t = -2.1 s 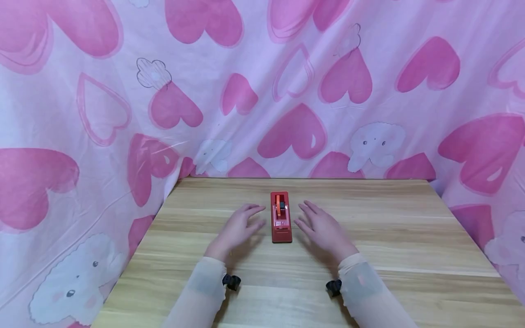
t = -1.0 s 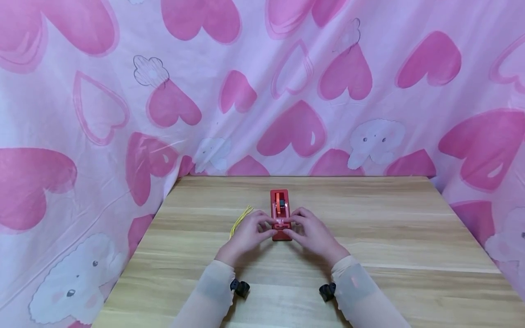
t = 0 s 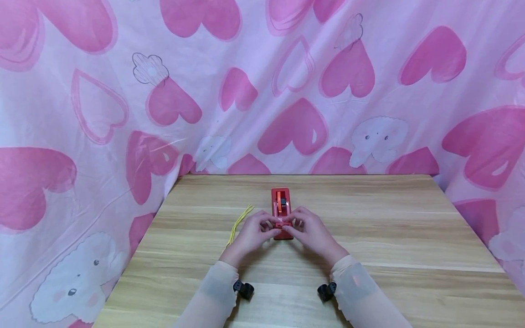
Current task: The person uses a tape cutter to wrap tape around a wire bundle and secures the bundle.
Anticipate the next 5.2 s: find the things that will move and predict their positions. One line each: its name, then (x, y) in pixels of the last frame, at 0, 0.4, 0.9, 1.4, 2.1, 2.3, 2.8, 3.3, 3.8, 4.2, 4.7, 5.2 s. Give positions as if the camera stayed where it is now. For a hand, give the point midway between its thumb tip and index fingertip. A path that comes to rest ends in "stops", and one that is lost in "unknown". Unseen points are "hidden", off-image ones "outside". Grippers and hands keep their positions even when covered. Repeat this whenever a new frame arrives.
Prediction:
strip of clear tape: (281, 214) (281, 214) (279, 215) (280, 215) (279, 215) (280, 214) (280, 216) (282, 217) (281, 220) (281, 222) (282, 225) (282, 227)
right hand: (284, 226) (280, 228) (280, 223) (280, 224) (280, 221) (283, 218) (283, 221) (284, 228) (284, 233) (283, 236) (284, 239) (285, 242)

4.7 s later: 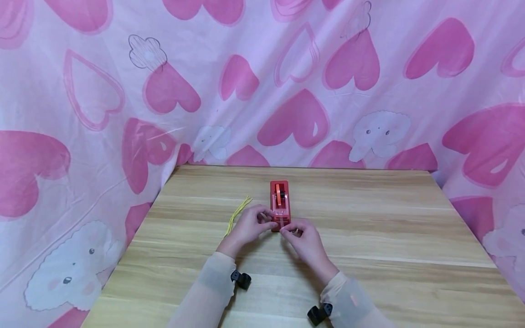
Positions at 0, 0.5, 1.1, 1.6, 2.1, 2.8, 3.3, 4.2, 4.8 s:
left hand: (277, 222) (277, 222) (275, 222) (268, 218) (243, 214) (233, 222) stops

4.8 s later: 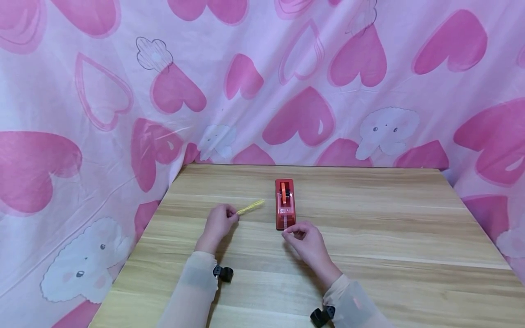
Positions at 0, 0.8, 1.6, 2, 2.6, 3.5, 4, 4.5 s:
yellow wire bundle: (240, 212) (239, 210) (239, 210) (243, 211) (253, 215) (280, 217) (287, 216) (289, 215)
left hand: (237, 218) (237, 216) (237, 217) (241, 220) (249, 227) (273, 225) (282, 224) (283, 222)

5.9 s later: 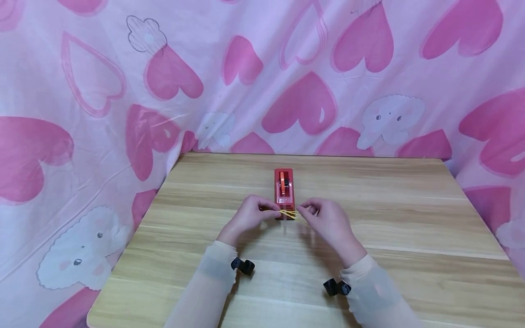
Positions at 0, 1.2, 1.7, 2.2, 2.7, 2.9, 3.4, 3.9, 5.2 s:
right hand: (299, 210) (289, 215) stops

